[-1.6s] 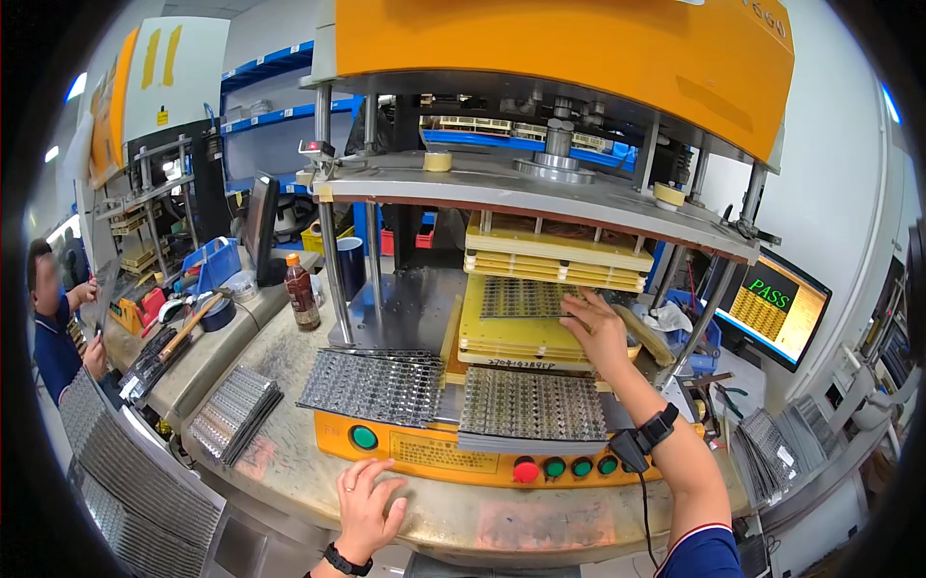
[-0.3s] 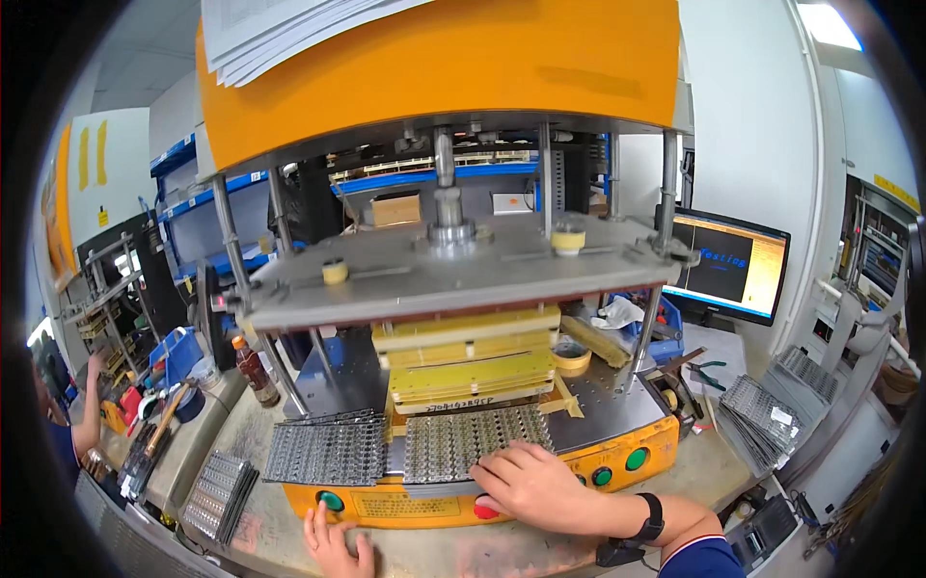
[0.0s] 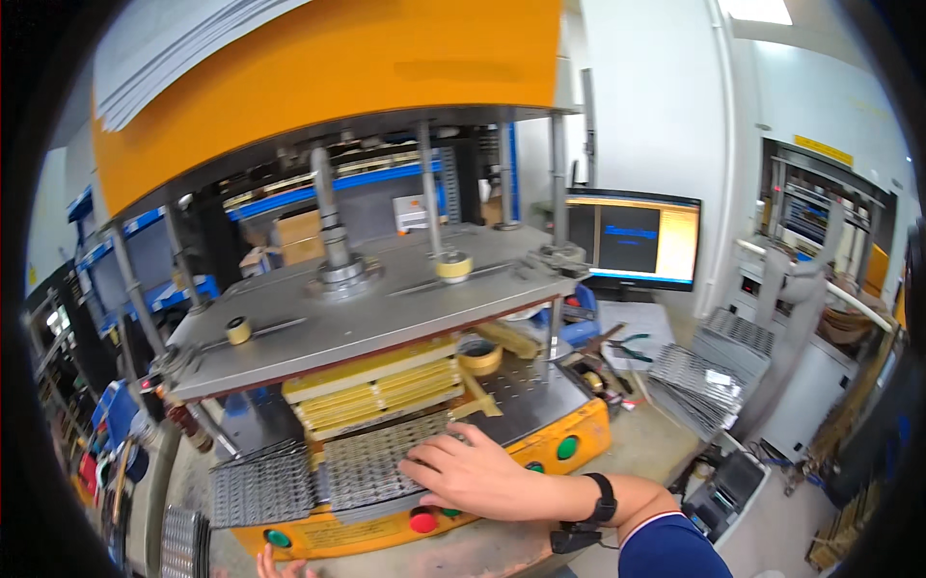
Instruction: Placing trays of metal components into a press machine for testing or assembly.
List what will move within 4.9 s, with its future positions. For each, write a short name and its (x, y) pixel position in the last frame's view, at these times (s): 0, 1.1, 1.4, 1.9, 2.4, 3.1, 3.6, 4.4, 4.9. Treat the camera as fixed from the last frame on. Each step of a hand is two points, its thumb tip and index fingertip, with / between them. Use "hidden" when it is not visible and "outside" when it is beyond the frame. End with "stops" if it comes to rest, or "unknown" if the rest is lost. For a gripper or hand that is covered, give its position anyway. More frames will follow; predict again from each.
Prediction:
perforated metal component tray: hidden hidden (371, 359) (374, 346) (264, 483) stops
perforated metal component tray: (388, 460) (388, 460) (383, 467) (390, 470) (391, 466) (368, 377) (371, 351) (375, 354) (267, 484)
left hand: (317, 569)/(302, 561) (314, 570)/(305, 562) (295, 499)/(291, 491) (329, 371)/(332, 351) (255, 540)/(243, 513) outside/(351, 576) outside/(347, 577) outside (332, 573)/(325, 573)
right hand: (429, 502)/(407, 465) (442, 490)/(432, 471) (441, 492)/(420, 474) (455, 498)/(439, 472) (467, 482)/(443, 461) (434, 386)/(424, 369) (413, 362)/(406, 346) (410, 365)/(409, 352) (432, 505)/(411, 481)

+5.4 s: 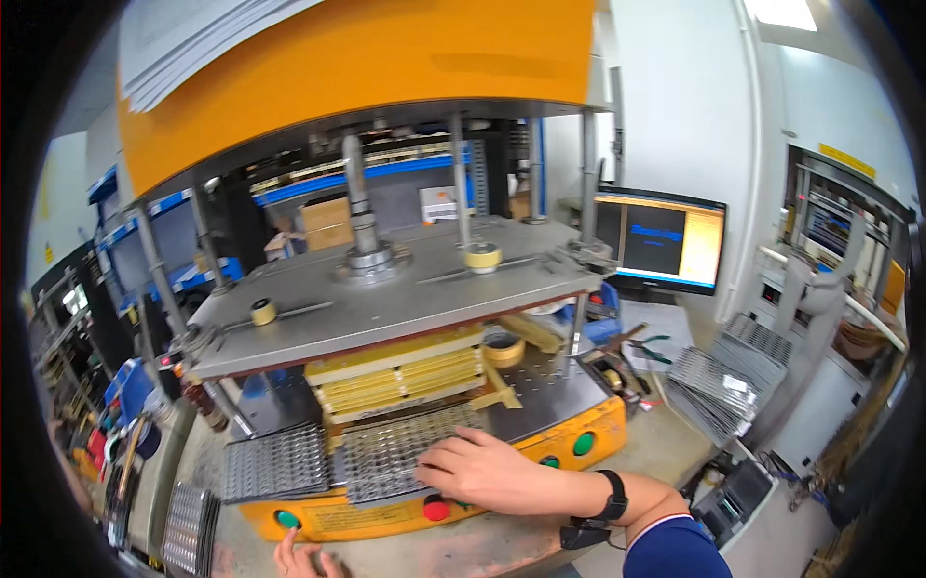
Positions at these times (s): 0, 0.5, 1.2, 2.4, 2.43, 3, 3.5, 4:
perforated metal component tray: (411, 452) (412, 450) (410, 450) (405, 363) (405, 360) (393, 337) stops
left hand: (328, 551)/(316, 547) (326, 553)/(314, 555) (335, 557)/(326, 551) (258, 516)/(246, 497) (263, 513)/(253, 494) (356, 568)/(346, 561) stops
right hand: (448, 491)/(423, 470) (464, 484)/(447, 459) (466, 475)/(454, 463) (481, 372)/(466, 356) (476, 367)/(462, 351) (440, 347)/(434, 332) (440, 347)/(434, 333) (440, 399)/(433, 371)

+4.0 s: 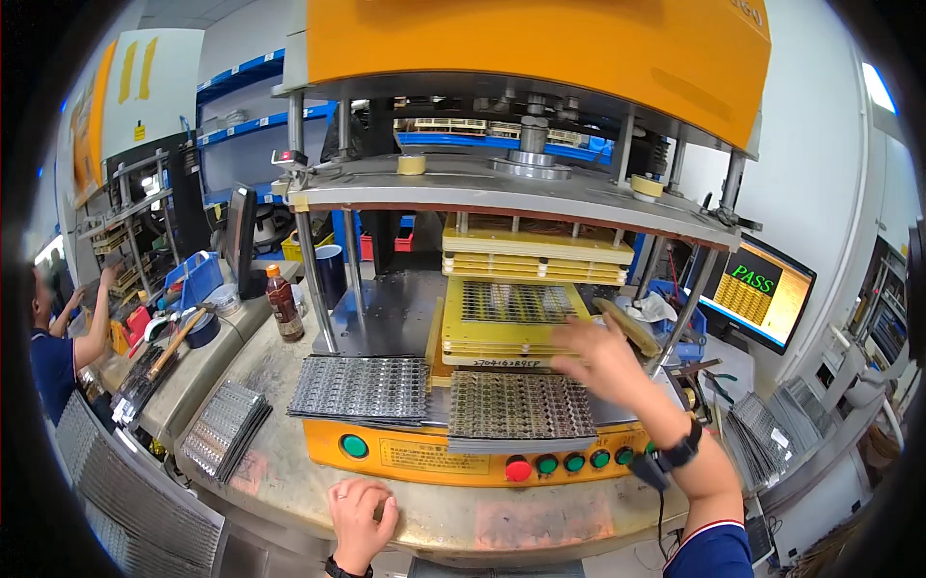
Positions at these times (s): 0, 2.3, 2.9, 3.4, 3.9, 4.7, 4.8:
perforated metal component tray: (518, 302) (518, 302) (518, 302) (518, 302) (523, 302) (366, 386) (365, 386)
right hand: (554, 366)/(553, 339) (731, 500)/(721, 488) (671, 510)/(663, 496) (550, 451)/(546, 422) (553, 454)/(541, 417) (569, 446)/(560, 419) (571, 445)/(561, 418)

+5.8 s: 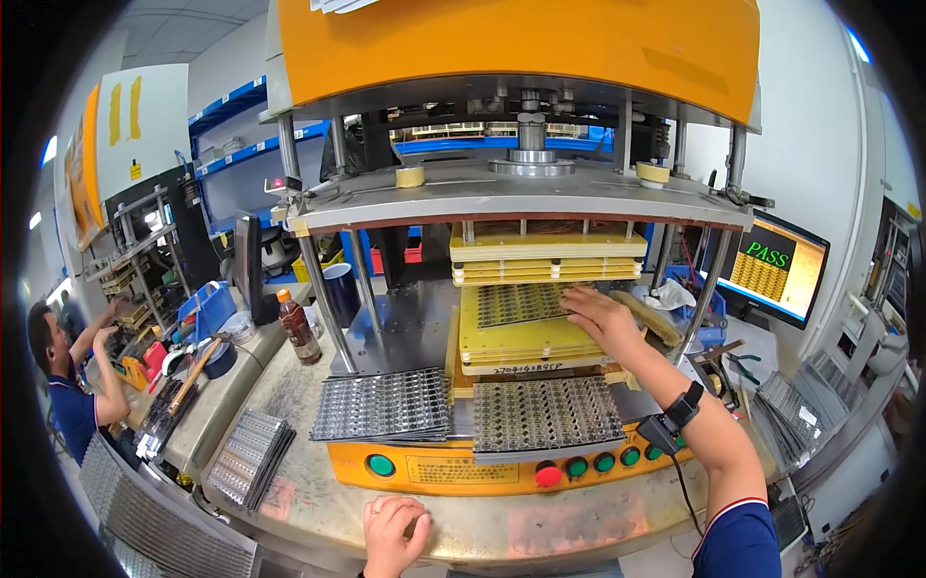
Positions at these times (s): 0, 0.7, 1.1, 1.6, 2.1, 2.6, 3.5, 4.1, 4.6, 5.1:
left hand: (426, 517)/(425, 519) (424, 512)/(420, 514) (416, 507)/(404, 505) (408, 505)/(391, 496) (398, 503)/(385, 500) (400, 502)/(386, 516) (402, 503)/(390, 511) (392, 493)/(384, 491) (394, 496)/(385, 491) (401, 498)/(390, 491)

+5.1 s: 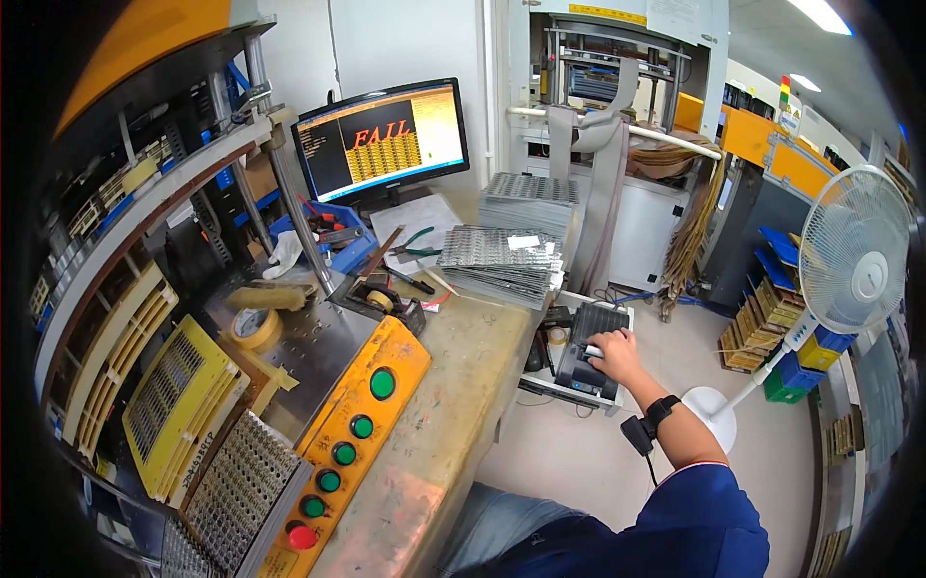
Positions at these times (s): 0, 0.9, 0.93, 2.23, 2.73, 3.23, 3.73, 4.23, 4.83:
perforated metal component tray: (162, 393) (162, 393) (162, 393) (155, 384) (253, 506) (252, 508) (255, 469) (486, 250) (501, 251)
small white printed label: (593, 351) (415, 307) (414, 307) (461, 343) (327, 409) (279, 461) (283, 407) (421, 313) (528, 243)
left hand: outside outside outside (141, 428)/(133, 414) (271, 574)/(249, 550) (277, 575)/(252, 548) outside/(224, 570) outside outside
right hand: (591, 362)/(592, 349) (412, 294)/(417, 302) (411, 293)/(416, 302) (452, 333)/(459, 339) (296, 411)/(323, 404) (263, 484)/(276, 455) (308, 462)/(262, 451) (498, 270)/(503, 252) (311, 497)/(264, 478)

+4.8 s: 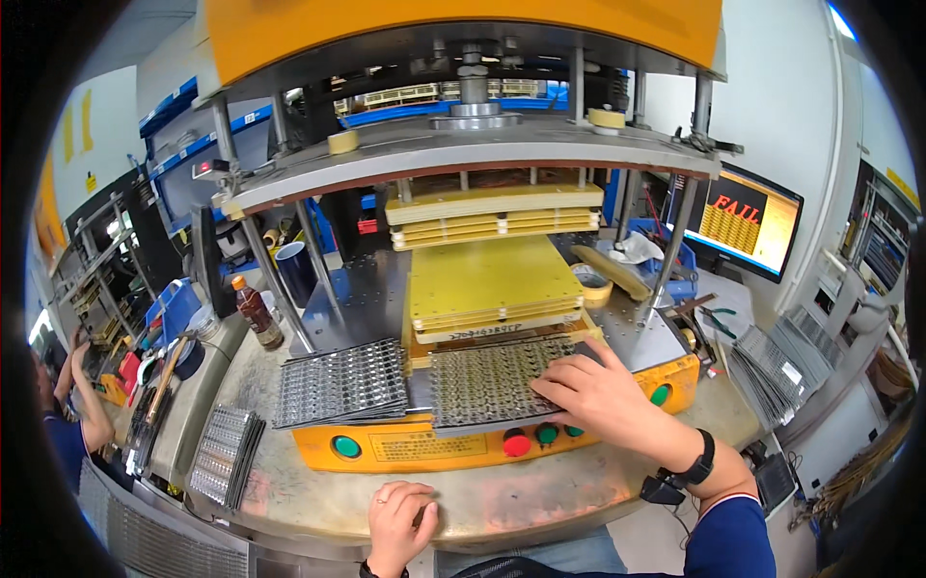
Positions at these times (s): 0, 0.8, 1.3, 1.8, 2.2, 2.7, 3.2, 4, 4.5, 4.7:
perforated metal component tray: (506, 380) (495, 365) (485, 259) (481, 264) (484, 263) (496, 263) hidden hidden hidden hidden
left hand: (433, 504)/(429, 503) (439, 503)/(434, 504) (435, 501)/(431, 502) (434, 501)/(431, 502) (429, 497)/(425, 499) (394, 484)/(377, 472) (387, 485)/(374, 481) (383, 482)/(372, 498) (390, 481)/(379, 503) (390, 482)/(378, 502)
right hand: (551, 423)/(536, 384) (563, 385)/(559, 361) (529, 276)/(524, 256) (525, 281)/(519, 261) (521, 289)/(517, 269) (512, 441)/(506, 410) (516, 436)/(503, 394) (546, 404)/(534, 390) (542, 410)/(541, 390) (592, 402)/(592, 376)

